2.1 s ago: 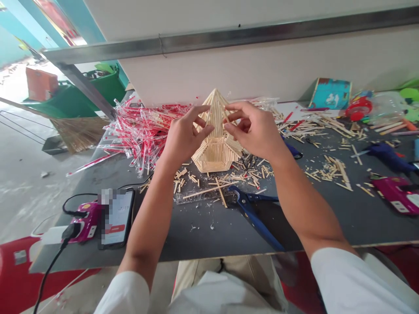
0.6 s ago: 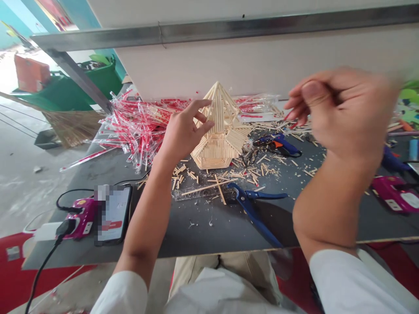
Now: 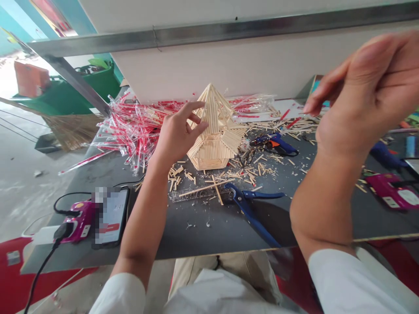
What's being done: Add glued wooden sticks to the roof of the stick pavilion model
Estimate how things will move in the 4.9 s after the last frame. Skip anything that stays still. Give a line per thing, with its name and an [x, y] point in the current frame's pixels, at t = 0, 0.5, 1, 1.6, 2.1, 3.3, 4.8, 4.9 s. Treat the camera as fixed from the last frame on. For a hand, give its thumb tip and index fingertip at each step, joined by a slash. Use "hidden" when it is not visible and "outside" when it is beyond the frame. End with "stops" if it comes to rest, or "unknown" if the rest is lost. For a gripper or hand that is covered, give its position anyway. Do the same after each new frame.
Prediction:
short wooden stick: hidden hidden hidden hidden [226, 132] [223, 120] stops
left hand: [203, 124]/[205, 106] [195, 120]/[197, 110] [192, 122]/[195, 114] [190, 122]/[193, 116] [223, 129]/[224, 133] [210, 120]/[210, 124] [215, 122]/[202, 108] [216, 123]/[202, 108]
right hand: [350, 44]/[314, 53] [293, 84]/[280, 83] [267, 123]/[264, 129] [260, 161]/[260, 163] [223, 136]/[228, 131] [227, 132]/[218, 108] [225, 130]/[216, 115] [224, 132]/[218, 115]

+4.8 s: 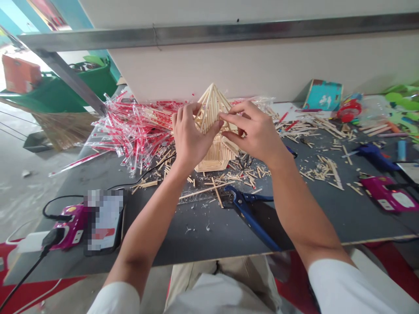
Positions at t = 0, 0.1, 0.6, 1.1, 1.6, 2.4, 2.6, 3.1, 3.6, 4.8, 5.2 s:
short wooden stick: [224, 125] [225, 125] hidden hidden hidden [229, 134] [225, 127] [222, 132] [223, 124] stops
left hand: [217, 124]/[204, 109] [217, 125]/[203, 109] [216, 125]/[204, 109] [215, 125]/[204, 110] [208, 122]/[204, 106] [227, 135]/[228, 134] [225, 131]/[223, 131] [224, 130]/[224, 130] [215, 122]/[206, 108] [217, 126]/[203, 107] [218, 127]/[203, 108]
right hand: [227, 132]/[218, 117] [227, 134]/[220, 117] [239, 174]/[232, 174] [219, 177]/[216, 179] [227, 174]/[218, 173] [220, 142]/[233, 137] [222, 146]/[226, 122] [225, 144]/[220, 123] [225, 136]/[220, 113] [224, 133]/[218, 109] [224, 133]/[218, 109]

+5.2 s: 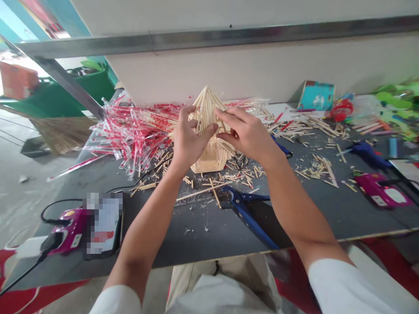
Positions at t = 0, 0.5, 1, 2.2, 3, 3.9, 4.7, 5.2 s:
short wooden stick: [217, 123] [216, 123] [217, 123] [217, 123] [219, 141] [216, 137] [232, 194] [222, 188]
left hand: [214, 128]/[198, 110] [213, 128]/[199, 111] [213, 128]/[198, 110] [215, 129]/[199, 110] [216, 129]/[200, 111] [213, 129]/[200, 110] [221, 195]/[222, 198] [205, 186]/[207, 187]
right hand: [219, 134]/[213, 111] [218, 134]/[212, 112] [218, 135]/[212, 112] [219, 134]/[213, 111] [219, 141]/[222, 151] [215, 133]/[217, 135] [235, 199]/[238, 204] [253, 217]/[252, 195]

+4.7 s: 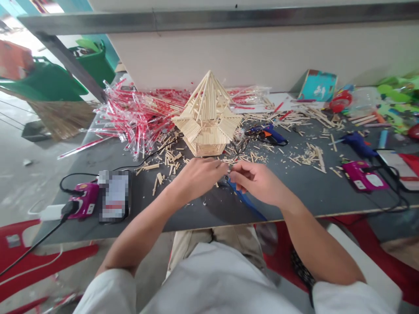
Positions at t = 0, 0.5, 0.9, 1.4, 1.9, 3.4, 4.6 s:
blue-handled cutters: [244, 197] [240, 185] [234, 170] [216, 174] [216, 172] [215, 169] [215, 175]
short wooden stick: [228, 171] [220, 166] [214, 163] [208, 159] [208, 158] [208, 160] [208, 162]
left hand: [219, 172]/[220, 175] [205, 166]/[207, 167] [207, 164]/[209, 164] [201, 165]/[203, 168] stops
right hand: [231, 174]/[234, 179] [247, 195]/[247, 177] [236, 181]/[231, 184] [215, 186]/[214, 176] [214, 187]/[214, 175] [217, 184]/[214, 186] [212, 192]/[212, 186]

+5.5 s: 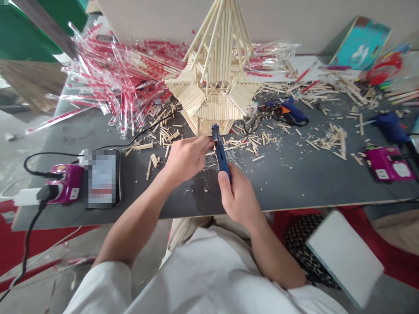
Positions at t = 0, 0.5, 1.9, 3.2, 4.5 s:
blue-handled cutters: [221, 154] [220, 153] [257, 169] stops
short wooden stick: [213, 141] [213, 140] [256, 86] [242, 65] [234, 50]
left hand: [204, 147]/[205, 154] [203, 147]/[208, 152] [244, 85]/[254, 84] [238, 61]/[228, 45] [233, 62]/[210, 18]
right hand: [220, 172]/[217, 170] [222, 170]/[219, 174] [263, 94]/[260, 83] [236, 87]/[235, 36] [237, 73]/[229, 26]

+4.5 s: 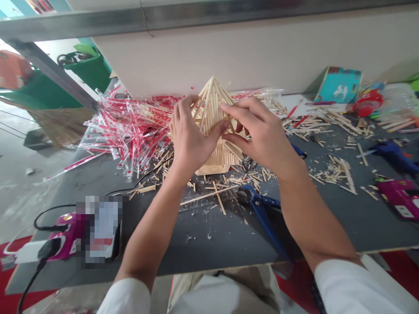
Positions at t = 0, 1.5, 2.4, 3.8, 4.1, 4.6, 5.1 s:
short wooden stick: [223, 121] [229, 124] [225, 127] [221, 129] [194, 212] [190, 208] [185, 204]
left hand: [224, 125]/[202, 100] [221, 125]/[201, 102] [221, 127]/[200, 102] [222, 125]/[201, 101] [218, 129]/[201, 103] [203, 132]/[196, 118] [214, 155]/[210, 154]
right hand: [228, 135]/[217, 108] [227, 137]/[219, 109] [229, 139]/[220, 113] [228, 136]/[219, 121] [232, 146]/[227, 140] [187, 227]/[193, 229] [182, 211]/[185, 206]

